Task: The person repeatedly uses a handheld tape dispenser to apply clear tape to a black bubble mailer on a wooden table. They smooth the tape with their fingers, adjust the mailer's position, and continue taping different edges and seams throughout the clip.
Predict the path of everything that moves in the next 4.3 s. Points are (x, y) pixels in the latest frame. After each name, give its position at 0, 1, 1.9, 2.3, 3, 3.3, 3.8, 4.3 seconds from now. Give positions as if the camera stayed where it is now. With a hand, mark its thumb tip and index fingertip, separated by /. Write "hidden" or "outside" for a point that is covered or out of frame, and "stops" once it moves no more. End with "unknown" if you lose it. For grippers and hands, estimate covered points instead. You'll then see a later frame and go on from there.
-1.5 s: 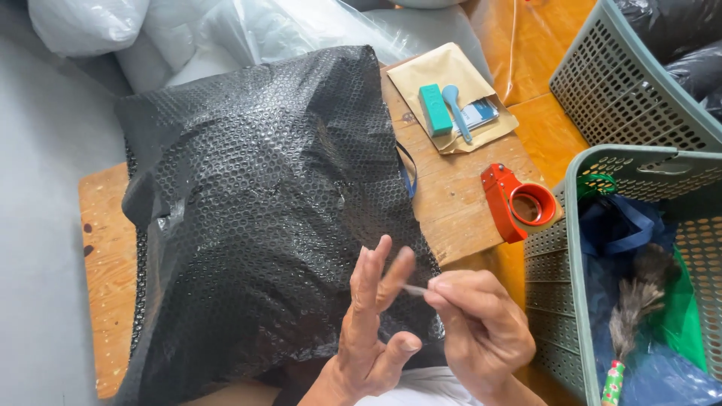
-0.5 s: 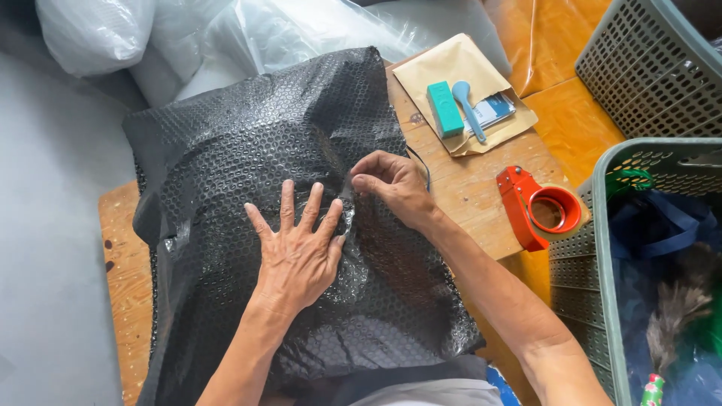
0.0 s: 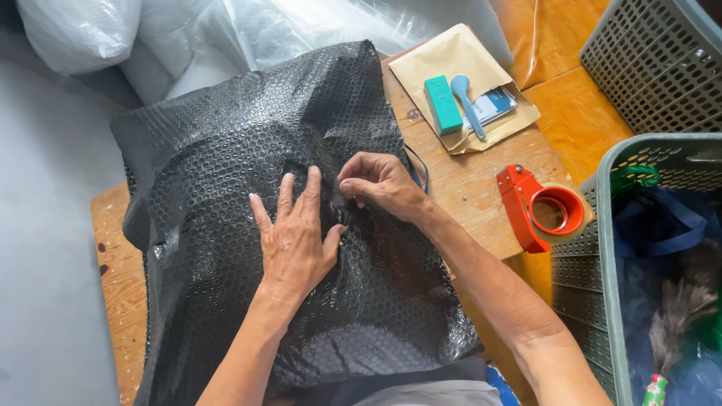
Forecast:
piece of clear tape: (341, 200) (328, 201) (327, 206) (320, 205) (331, 198) hidden hidden hidden
left hand: (338, 230)/(314, 168) (345, 231)/(298, 163) stops
right hand: (338, 185)/(338, 179) (323, 195)/(323, 185) (322, 204)/(329, 172) (312, 199)/(332, 167) (329, 177)/(339, 172) (338, 232)/(317, 199) (337, 264)/(323, 205) (332, 265)/(318, 200)

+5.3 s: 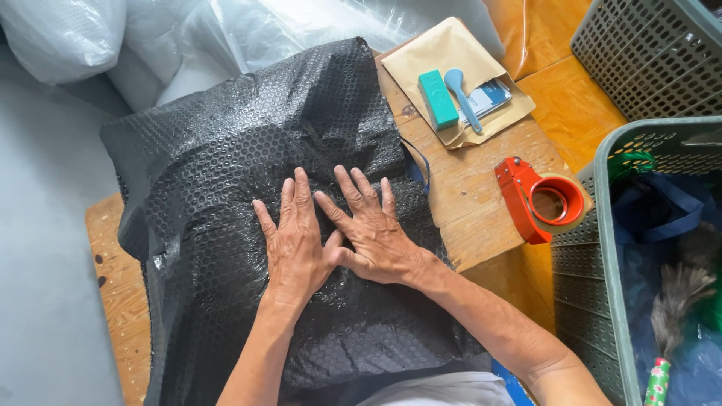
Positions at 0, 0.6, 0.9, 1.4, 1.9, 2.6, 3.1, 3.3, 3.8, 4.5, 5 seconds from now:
black bubble mailer: (282, 219) (254, 253) (256, 253) (234, 255) (211, 248) (206, 241) (203, 262) (210, 256) (223, 244) (219, 241) (231, 233)
left hand: (343, 236)/(300, 170) (296, 229)/(238, 175) (174, 317)/(147, 292) (188, 330)/(168, 308) (148, 306)/(148, 295) (103, 345)/(111, 350) (134, 361)/(79, 343) (137, 346)/(76, 327) (254, 308)/(224, 293) (235, 298)/(197, 288) (268, 318)/(244, 303)
right hand: (330, 263)/(315, 196) (331, 317)/(330, 242) (351, 391)/(309, 346) (348, 314)/(300, 304) (352, 229)/(370, 192) (320, 187)/(331, 141) (277, 239)/(257, 169) (285, 258)/(265, 176) (293, 279)/(259, 269) (281, 272)/(244, 256) (298, 331)/(302, 331)

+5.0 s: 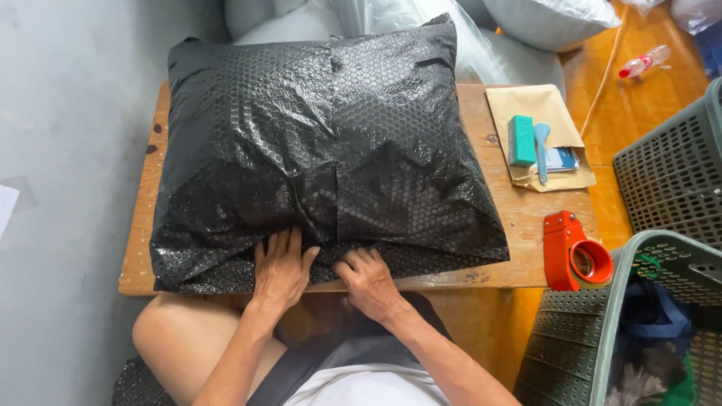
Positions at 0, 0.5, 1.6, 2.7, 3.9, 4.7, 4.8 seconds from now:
black bubble mailer: (323, 160) (324, 163) (320, 165) (367, 110) (375, 120) (326, 156) (324, 158)
left hand: (317, 248)/(297, 227) (302, 247)/(276, 246) (300, 271)/(270, 271) (476, 33)/(454, 29) (495, 111)/(475, 75) (199, 177)/(191, 183) (201, 176)/(192, 184)
right hand: (341, 271)/(341, 274) (345, 241)/(353, 237) (417, 232)/(411, 242) (495, 241)/(501, 234) (526, 254)/(524, 230) (418, 178)/(452, 152) (379, 155)/(407, 119)

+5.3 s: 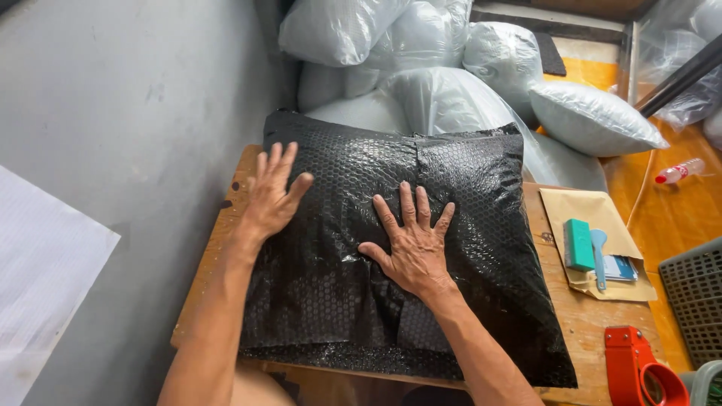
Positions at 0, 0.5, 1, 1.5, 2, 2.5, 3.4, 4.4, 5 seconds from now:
black bubble mailer: (389, 248) (392, 249) (387, 246) (389, 242) (386, 242) (370, 238) (377, 249) stops
red tape dispenser: (640, 372) (640, 372) (640, 372) (640, 372) (640, 372) (640, 372) outside outside outside
left hand: (312, 168)/(294, 145) (296, 155)/(267, 162) (249, 268)/(250, 283) (266, 262)/(258, 262) (370, 299)/(365, 275) (394, 299)/(382, 298) (429, 374)/(426, 352) outside/(455, 386) outside/(437, 383)
right hand: (359, 248)/(376, 198) (356, 246)/(374, 197) (363, 250)/(381, 202) (467, 281)/(507, 231) (438, 313)/(479, 259) (442, 318)/(488, 263) outside outside outside

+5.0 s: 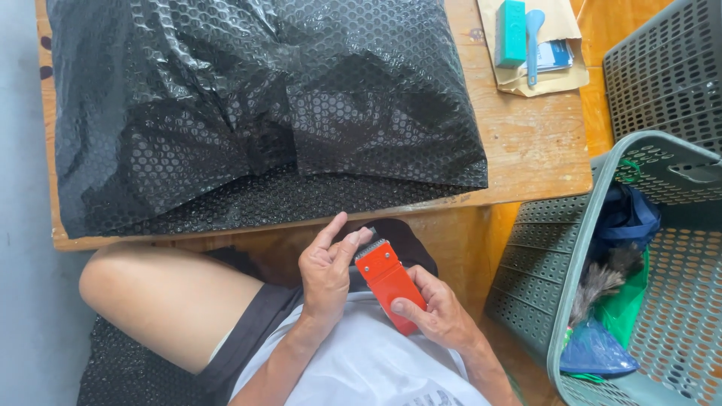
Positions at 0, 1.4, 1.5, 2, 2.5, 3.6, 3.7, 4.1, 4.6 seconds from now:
red tape dispenser: (390, 284) (387, 280) (386, 280) (397, 291) (420, 284) (536, 138) stops
piece of clear tape: hidden hidden hidden hidden (432, 244) (456, 217) (455, 216) (448, 228) (454, 233)
left hand: (355, 235)/(342, 212) (377, 268)/(342, 208) (375, 265)/(342, 210) (399, 270)/(381, 227) (432, 250)/(429, 223) (400, 221)/(424, 194) (402, 221)/(422, 193) (423, 242)/(423, 198) (435, 258)/(427, 201)
right hand: (393, 302)/(394, 291) (378, 313)/(398, 299) (378, 314)/(400, 303) (391, 322)/(408, 309) (419, 311)/(422, 298) (530, 150)/(571, 130) (518, 183)/(523, 174) (447, 227)/(445, 224) (455, 238)/(458, 239)

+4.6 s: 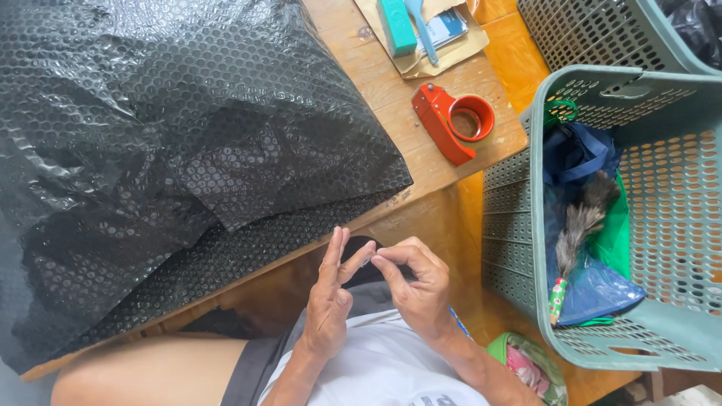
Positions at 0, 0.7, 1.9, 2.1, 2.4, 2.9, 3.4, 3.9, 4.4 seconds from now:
red tape dispenser: (451, 121) (451, 121) (451, 121) (451, 121) (451, 121) (452, 146) (386, 290) (365, 302) (354, 308)
piece of clear tape: (370, 255) (423, 243) (448, 189) hidden hidden hidden hidden hidden hidden
left hand: (345, 295)/(337, 231) (331, 261)/(311, 233) (327, 263)/(317, 242) (326, 264)/(314, 242) (331, 267)/(336, 258) (330, 270)/(337, 250) (287, 282)/(317, 236) (312, 278)/(309, 244) (300, 278)/(287, 253)
right hand: (377, 258)/(379, 258) (429, 233)/(437, 232) (448, 186)/(457, 190) (469, 191)/(476, 201) (462, 144)/(478, 134) (443, 162)/(472, 166) (391, 305)/(382, 295) (368, 318)/(364, 313) (350, 347)/(362, 326)

